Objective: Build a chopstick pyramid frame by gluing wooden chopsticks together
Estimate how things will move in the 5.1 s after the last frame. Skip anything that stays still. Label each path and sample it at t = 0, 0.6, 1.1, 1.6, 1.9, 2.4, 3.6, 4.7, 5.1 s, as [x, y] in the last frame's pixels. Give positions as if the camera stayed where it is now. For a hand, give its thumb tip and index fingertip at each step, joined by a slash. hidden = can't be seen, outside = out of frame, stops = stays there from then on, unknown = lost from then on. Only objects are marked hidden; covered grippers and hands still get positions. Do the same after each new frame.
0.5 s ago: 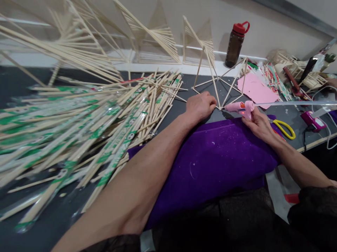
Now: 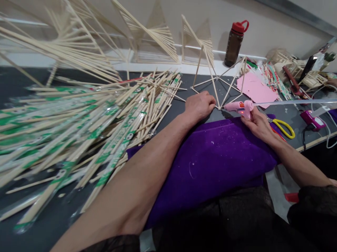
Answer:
pink hot glue gun: [241, 106] [240, 108] [243, 105] [268, 95] [270, 94] [270, 95] stops
right hand: [241, 119]/[243, 114] [241, 119]/[243, 114] [242, 117]/[242, 112] [262, 99]/[265, 100] [268, 97]/[268, 98] [268, 99]/[267, 103] [226, 107]/[223, 106] stops

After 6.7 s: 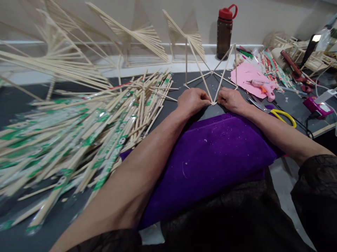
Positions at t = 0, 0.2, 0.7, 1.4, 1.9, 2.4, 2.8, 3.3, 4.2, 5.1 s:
chopstick pyramid frame: [211, 75] [211, 75] [211, 75] [212, 75] [211, 75] [211, 75] [211, 74] [210, 74] [205, 78] [208, 79]
left hand: [208, 103]/[209, 103] [208, 103]/[208, 102] [208, 103]/[209, 102] [208, 104]/[208, 102] [208, 103]/[209, 103] [208, 103]/[209, 102] [207, 103]/[210, 102] [208, 102]/[208, 102] [193, 101]/[197, 103] [188, 97]/[191, 95]
right hand: [220, 100]/[219, 103] [220, 100]/[219, 103] [220, 99]/[219, 103] [220, 99]/[219, 103] [220, 100]/[219, 103] [220, 99]/[219, 103] [220, 101]/[219, 104] [217, 102]/[217, 102] [241, 89]/[237, 89] [232, 97]/[229, 96]

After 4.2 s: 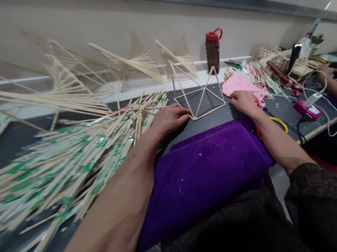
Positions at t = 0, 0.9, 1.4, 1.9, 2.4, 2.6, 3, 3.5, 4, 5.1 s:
left hand: [187, 116]/[192, 117] [183, 112]/[186, 109] [181, 113]/[185, 109] [183, 112]/[186, 109] [187, 120]/[183, 115] [186, 113]/[183, 115] [216, 117]/[217, 117] [218, 115]/[216, 117] [219, 114]/[216, 116] [220, 114]/[220, 116]
right hand: [233, 99]/[230, 100] [225, 108]/[223, 107] [225, 112]/[224, 112] [226, 113]/[224, 113] [229, 113]/[223, 111] [230, 114]/[222, 112] [228, 111]/[221, 109] [226, 110]/[219, 110] [226, 110]/[219, 111] [225, 111]/[225, 110]

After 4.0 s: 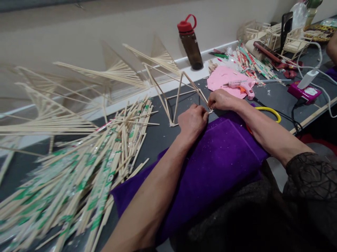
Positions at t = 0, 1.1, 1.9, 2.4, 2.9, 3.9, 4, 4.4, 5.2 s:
left hand: [206, 112]/[205, 115] [207, 111]/[208, 113] [208, 112]/[210, 115] [130, 96]/[133, 93] [164, 104]/[165, 97] [163, 106]/[165, 99] [162, 105]/[165, 98] [157, 103]/[163, 96] [202, 114]/[204, 114]
right hand: [214, 107]/[208, 108] [212, 108]/[213, 106] [213, 107]/[214, 107] [212, 109]/[215, 112] [213, 109]/[216, 113] [212, 108]/[215, 113] [212, 108]/[215, 113] [213, 108]/[215, 112] [213, 107]/[211, 109]

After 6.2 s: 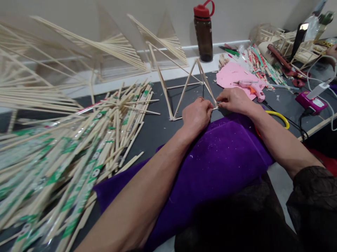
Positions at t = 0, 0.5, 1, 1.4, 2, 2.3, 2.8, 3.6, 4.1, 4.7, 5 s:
pink hot glue gun: [252, 86] [252, 86] [252, 86] [252, 86] [252, 86] [252, 86] [254, 79] [245, 77] [235, 86] stops
right hand: [221, 104]/[216, 104] [217, 102]/[213, 104] [223, 105]/[219, 105] [222, 104]/[217, 106] [227, 95]/[222, 97] unknown

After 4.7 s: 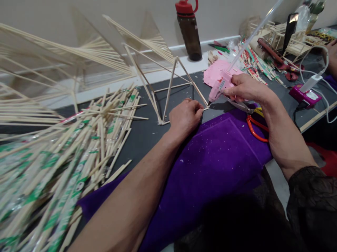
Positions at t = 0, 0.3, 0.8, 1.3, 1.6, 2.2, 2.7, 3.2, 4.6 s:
pink hot glue gun: [222, 85] [222, 86] [222, 86] [220, 84] [221, 84] [221, 86] [220, 85] [219, 84] [240, 75]
right hand: [224, 94]/[228, 95] [223, 95]/[227, 94] [223, 95]/[228, 94] [222, 96]/[228, 93] [222, 95]/[229, 93] [223, 95]/[229, 95] [224, 95]/[228, 95] [222, 95]/[230, 93] [238, 64]/[234, 75]

